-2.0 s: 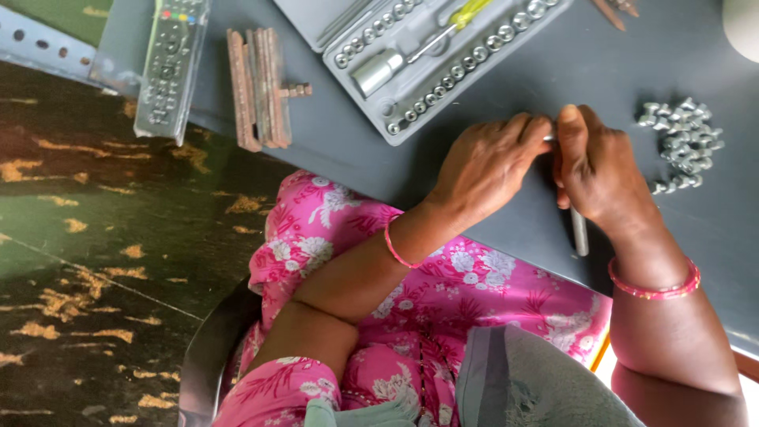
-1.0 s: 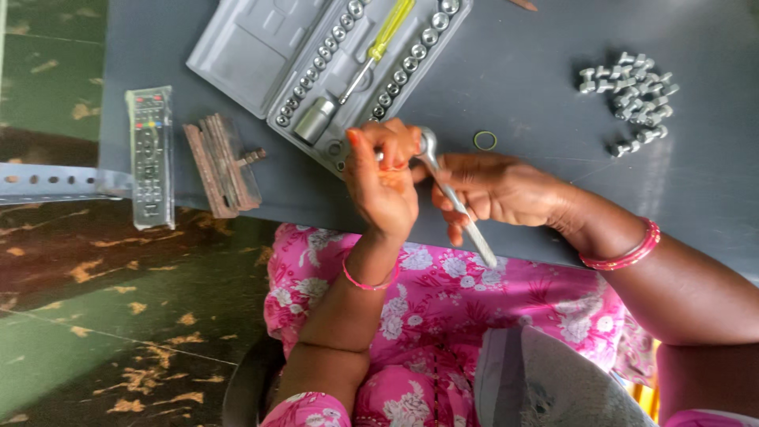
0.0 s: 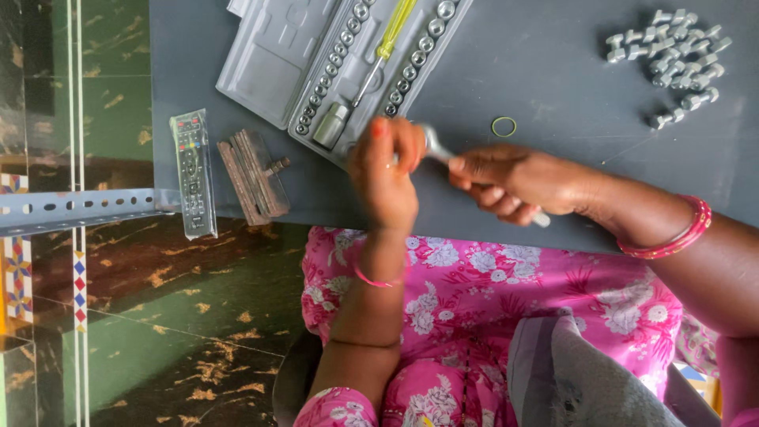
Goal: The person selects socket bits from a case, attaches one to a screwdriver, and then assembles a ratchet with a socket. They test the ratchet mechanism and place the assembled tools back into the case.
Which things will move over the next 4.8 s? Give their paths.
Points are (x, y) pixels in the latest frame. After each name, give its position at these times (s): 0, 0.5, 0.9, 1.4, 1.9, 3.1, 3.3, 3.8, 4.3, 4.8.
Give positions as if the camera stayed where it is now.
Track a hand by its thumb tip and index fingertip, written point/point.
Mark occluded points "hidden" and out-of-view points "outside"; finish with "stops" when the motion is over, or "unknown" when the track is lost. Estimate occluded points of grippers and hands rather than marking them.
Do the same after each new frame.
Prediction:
silver ratchet wrench: (455, 164) (451, 171) (445, 180) (445, 182) (446, 176) (452, 185) (452, 169) (454, 175) (450, 187) (455, 186)
silver socket extension bar: (398, 154) (395, 162) (390, 184) hidden hidden hidden hidden (404, 172) (399, 183) (400, 192)
left hand: (352, 147)/(407, 172) (364, 140)/(412, 155) (349, 162)/(402, 185) (366, 165)/(394, 196) (383, 159)/(415, 169) (382, 177)/(409, 200) (386, 171)/(422, 176) (384, 148)/(428, 155) (390, 142)/(417, 185) (370, 167)/(404, 206)
right hand: (454, 163)/(470, 191) (452, 173)/(473, 200) (448, 183)/(467, 208) (447, 186)/(469, 211) (447, 179)/(470, 203) (453, 188)/(479, 212) (456, 171)/(468, 196) (457, 177)/(478, 202) (445, 189)/(474, 211) (451, 191)/(483, 212)

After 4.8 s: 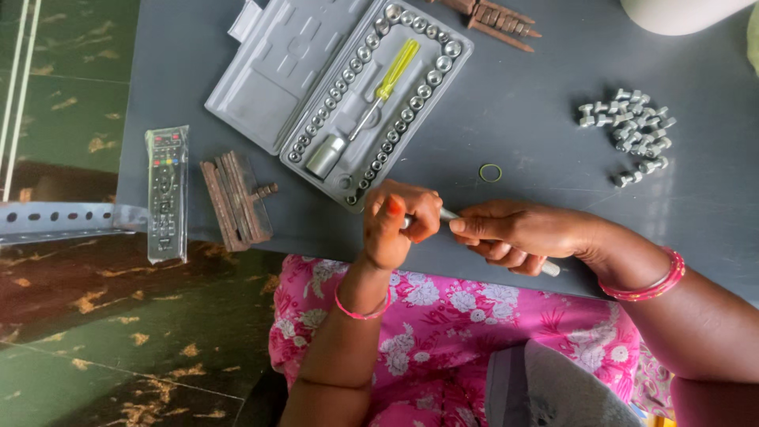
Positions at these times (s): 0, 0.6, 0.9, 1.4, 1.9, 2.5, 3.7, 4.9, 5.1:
silver ratchet wrench: (458, 219) (457, 201) (448, 215) (483, 159) (483, 161) (485, 164) (492, 153) (500, 203) (511, 248)
silver socket extension bar: (409, 221) (414, 197) (417, 185) (420, 167) (431, 153) (438, 165) (445, 147) (477, 227) (488, 264)
left hand: (385, 194)/(410, 234) (358, 202)/(396, 227) (354, 283)/(388, 277) (400, 141)/(434, 153) (434, 156)/(435, 135) (429, 154)/(450, 169) (451, 147)/(439, 123) (469, 218)/(486, 245) (494, 282)/(497, 254)
right hand: (454, 223)/(484, 246) (460, 201)/(473, 228) (454, 219)/(470, 245) (478, 169)/(497, 195) (480, 170)/(498, 193) (482, 170)/(494, 196) (498, 157)/(507, 186) (497, 219)/(494, 210) (512, 265)/(517, 267)

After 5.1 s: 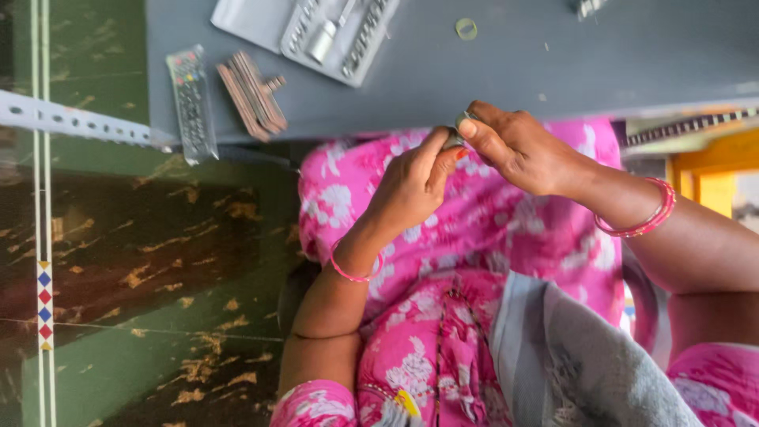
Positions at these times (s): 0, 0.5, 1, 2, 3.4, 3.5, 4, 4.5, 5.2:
silver ratchet wrench: (467, 121) (529, 177) (521, 178) (546, 185) (551, 191) (551, 196) (524, 182) (524, 183) (524, 189)
silver socket extension bar: (451, 141) (507, 200) (499, 216) (528, 194) (529, 181) (525, 180) (506, 163) (494, 174) (499, 172)
left hand: (458, 151)/(458, 133) (511, 208)/(502, 192) (509, 196)/(517, 216) (543, 169)/(547, 205) (538, 193)/(526, 180) (528, 190)/(521, 176) (506, 160)/(498, 173) (487, 166)/(488, 191) (504, 175)/(500, 159)
right hand: (467, 126)/(482, 147) (525, 182)/(510, 190) (518, 181)/(507, 175) (559, 167)/(547, 189) (564, 147)/(525, 180) (569, 152)/(527, 175) (532, 185)/(528, 208) (533, 186)/(532, 211) (523, 196)/(530, 208)

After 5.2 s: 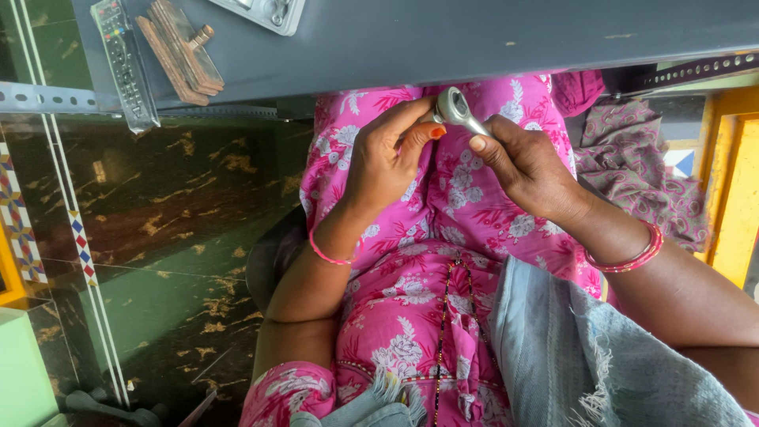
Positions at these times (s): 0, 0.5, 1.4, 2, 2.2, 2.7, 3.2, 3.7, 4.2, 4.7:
silver ratchet wrench: (480, 132) (478, 138) (483, 130) (488, 114) (488, 118) (493, 110) stops
silver socket extension bar: (435, 117) (425, 123) (423, 142) (447, 103) (434, 127) (448, 100) (454, 95) (457, 100) (455, 96) (451, 96)
left hand: (440, 123)/(439, 98) (424, 127)/(447, 106) (432, 125)/(451, 144) (450, 108)/(442, 88) (445, 124)/(453, 126) (440, 104)/(446, 85) (455, 104)/(442, 77) (449, 96)/(450, 119) (450, 107)/(447, 79) (450, 106)/(440, 80)
right hand: (475, 142)/(490, 154) (471, 152)/(488, 151) (489, 136)/(489, 163) (498, 113)/(504, 148) (498, 118)/(504, 153) (503, 111)/(508, 148) (506, 105)/(512, 145) (505, 116)/(511, 150) (511, 107)/(516, 149) (505, 107)/(511, 149)

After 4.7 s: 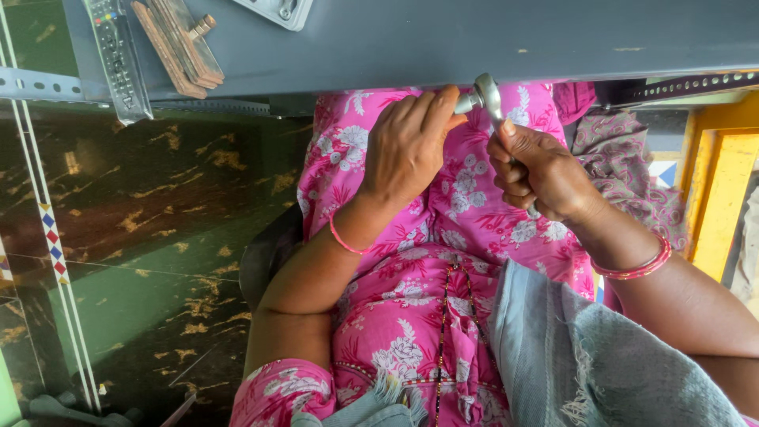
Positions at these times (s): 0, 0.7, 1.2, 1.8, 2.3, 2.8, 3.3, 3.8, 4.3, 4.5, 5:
silver ratchet wrench: (499, 122) (498, 123) (502, 123) (531, 103) (515, 137) (525, 129) (524, 131) outside outside outside outside
silver socket extension bar: (461, 104) (460, 105) (464, 107) (425, 98) (430, 120) (396, 111) (335, 99) outside outside outside outside
left hand: (460, 114)/(452, 88) (459, 113)/(465, 113) (465, 114)/(466, 96) (434, 105)/(422, 73) (431, 120)/(433, 92) (404, 121)/(406, 89) (366, 100)/(369, 85) outside outside outside outside
right hand: (512, 119)/(515, 161) (508, 126)/(513, 161) (516, 121)/(519, 163) (546, 86)/(542, 133) (532, 119)/(529, 164) (533, 125)/(529, 160) (531, 141)/(514, 148) outside outside outside outside

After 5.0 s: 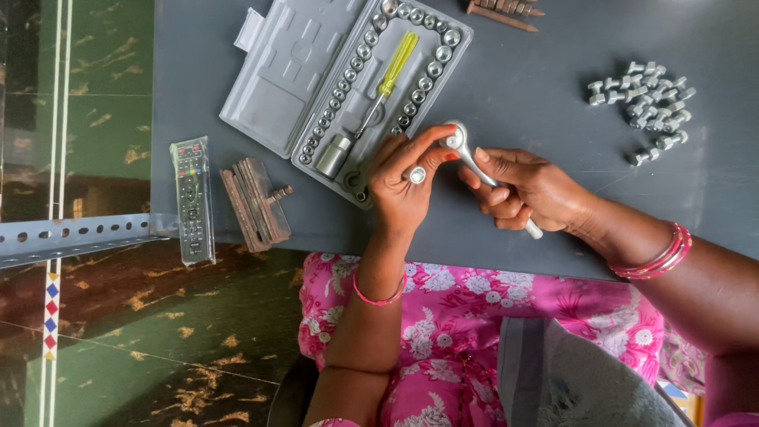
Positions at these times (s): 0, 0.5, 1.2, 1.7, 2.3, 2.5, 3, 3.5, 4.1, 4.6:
silver ratchet wrench: (485, 178) (485, 171) (486, 154) (485, 150) (482, 154) (483, 153) (481, 154) (473, 164) (477, 156) (482, 167)
silver socket extension bar: (415, 176) (407, 169) (417, 198) (412, 186) (417, 188) (418, 188) (421, 186) (413, 199) (430, 187) (413, 196)
left hand: (451, 148)/(445, 122) (440, 137)/(437, 116) (458, 155)/(443, 133) (452, 150)/(440, 135) (446, 147)/(436, 134) (450, 149)/(438, 134) (451, 146)/(438, 125) (442, 153)/(435, 139) (448, 152)/(433, 136) (441, 159)/(442, 162)
right hand: (481, 150)/(479, 186) (483, 145)/(478, 181) (489, 163)/(475, 172) (486, 162)/(472, 161) (482, 167)/(473, 173) (484, 165)/(474, 172) (489, 153)/(480, 177) (477, 166)/(474, 191) (477, 164)/(476, 183) (472, 184)/(470, 173)

